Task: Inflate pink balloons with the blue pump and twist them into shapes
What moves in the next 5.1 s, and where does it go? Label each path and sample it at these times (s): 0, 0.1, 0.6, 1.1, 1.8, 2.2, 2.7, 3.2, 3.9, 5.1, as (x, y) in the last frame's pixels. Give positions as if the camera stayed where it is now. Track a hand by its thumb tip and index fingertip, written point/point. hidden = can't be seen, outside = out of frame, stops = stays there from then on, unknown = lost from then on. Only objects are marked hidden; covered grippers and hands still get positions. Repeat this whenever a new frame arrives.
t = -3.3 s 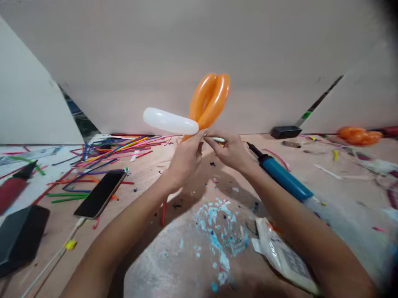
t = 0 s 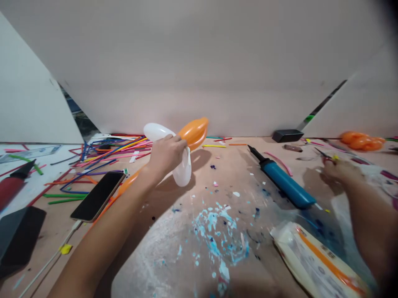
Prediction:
orange and white balloon flower: (184, 143) (187, 143) (187, 141) (189, 138) (194, 156) (183, 145) (175, 140) (183, 145) stops
red and yellow scissors: hidden hidden hidden (293, 124) (216, 130) (212, 133) (206, 143) (200, 147) (200, 149) (201, 152)
left hand: (181, 147)/(183, 150) (184, 146)/(185, 150) (183, 144)/(184, 146) (180, 144)/(182, 145) (187, 152)/(197, 147) (174, 140)/(178, 140) (166, 136)/(168, 137) (172, 141)/(175, 141) stops

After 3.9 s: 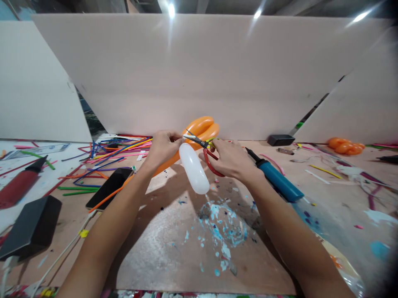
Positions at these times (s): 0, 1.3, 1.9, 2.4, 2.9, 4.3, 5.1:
orange and white balloon flower: (192, 144) (192, 143) (192, 142) (189, 140) (190, 139) (189, 139) (203, 138)
red and yellow scissors: (206, 147) (207, 149) (207, 149) (225, 139) (216, 140) (223, 126) (226, 169)
left hand: (183, 140)/(186, 141) (183, 139)/(186, 141) (182, 140)/(185, 141) (181, 136)/(181, 137) (182, 136)/(182, 136) (182, 137)/(182, 137) (190, 143)/(196, 143)
right hand: (204, 151)/(213, 155) (201, 155)/(214, 160) (201, 152)/(210, 161) (216, 144)/(214, 152) (214, 144)/(211, 150) (224, 134)/(220, 134) (205, 153)/(213, 152)

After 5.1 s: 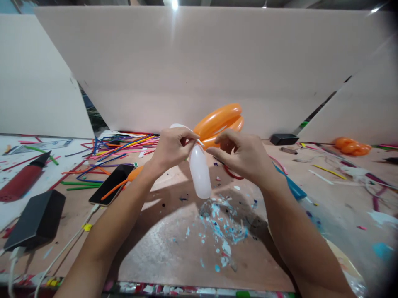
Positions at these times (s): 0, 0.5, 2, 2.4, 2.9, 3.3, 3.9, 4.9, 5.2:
orange and white balloon flower: (206, 137) (205, 169) (220, 119) (224, 114) (214, 127) (207, 132) (204, 129) (200, 123) (190, 133)
left hand: (193, 141)/(200, 141) (205, 160)/(207, 163) (213, 141)/(220, 144) (218, 151)/(227, 130) (207, 144)/(210, 143) (205, 147)/(212, 147) (207, 146)/(211, 148) (209, 154)/(206, 156) (198, 162)/(199, 165)
right hand: (208, 151)/(216, 151) (218, 137)/(216, 141) (210, 139)/(209, 135) (218, 136)/(219, 146) (216, 142)/(221, 153) (215, 145)/(224, 153) (211, 148)/(212, 157) (210, 133)/(207, 133) (209, 141)/(205, 141)

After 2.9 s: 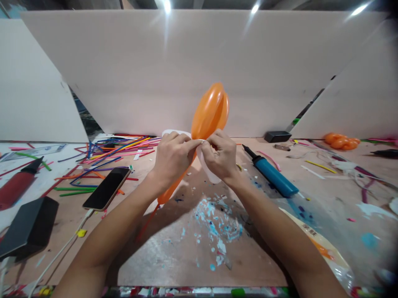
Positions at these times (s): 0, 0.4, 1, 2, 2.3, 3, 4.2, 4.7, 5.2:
orange and white balloon flower: (204, 127) (197, 132) (193, 129) (191, 123) (181, 133) (163, 135) hidden hidden hidden
blue balloon pump: (272, 174) (272, 174) (272, 174) (272, 174) (272, 174) (272, 174) (272, 174) (272, 174) (265, 169)
plastic balloon packet: (322, 248) (322, 248) (322, 248) (322, 248) (322, 248) (322, 248) (322, 248) (300, 253) (287, 256)
left hand: (198, 144)/(201, 143) (195, 146)/(203, 147) (196, 145)/(200, 147) (200, 154)/(198, 155) (189, 162)/(191, 164) (187, 176)/(188, 167) (138, 160)/(138, 158) unknown
right hand: (207, 142)/(211, 152) (205, 145)/(214, 152) (201, 148)/(202, 156) (201, 132)/(199, 132) (200, 141)/(198, 141) (190, 198)/(194, 180) unknown

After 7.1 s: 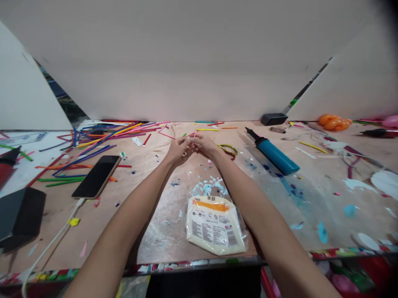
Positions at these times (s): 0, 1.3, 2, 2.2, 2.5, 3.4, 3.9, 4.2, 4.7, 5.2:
blue balloon pump: (274, 153) hidden (214, 173) (215, 174) (214, 174) (215, 175) (203, 189) (206, 197) (210, 216) (214, 217)
uninflated pink balloon: (174, 137) (170, 133) (172, 133) (172, 132) (172, 132) (170, 132) (172, 137) (176, 141) (176, 143) (186, 148)
left hand: (193, 142)/(192, 143) (183, 140)/(183, 136) (178, 135)/(182, 136) (179, 134)/(181, 136) (179, 135)/(181, 136) (182, 132)/(183, 131) (188, 139)/(185, 140) (193, 144)/(189, 144) (199, 156)/(198, 153) (199, 154)/(193, 147)

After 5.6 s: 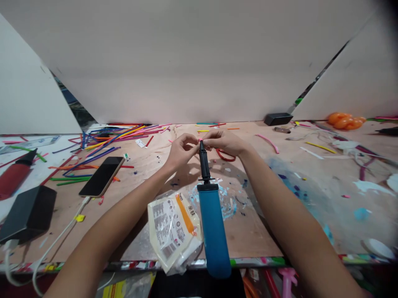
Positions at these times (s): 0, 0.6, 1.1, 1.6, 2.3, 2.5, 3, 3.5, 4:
uninflated pink balloon: (198, 142) (200, 131) (201, 127) (202, 127) (200, 128) (202, 130) (202, 131) stops
left hand: (204, 144)/(197, 141) (198, 136)/(198, 134) (202, 134)/(199, 133) (204, 135)/(200, 133) (202, 137)/(198, 134) (201, 139)/(199, 138) (197, 141)/(197, 143) (197, 138)/(198, 138) (200, 146)/(198, 148)
right hand: (204, 143)/(204, 146) (202, 136)/(201, 137) (199, 135)/(214, 126) (205, 135)/(223, 129) (198, 141)/(210, 133) (199, 145)/(210, 136) (204, 146)/(213, 139) (208, 144)/(210, 142) (211, 145)/(211, 142)

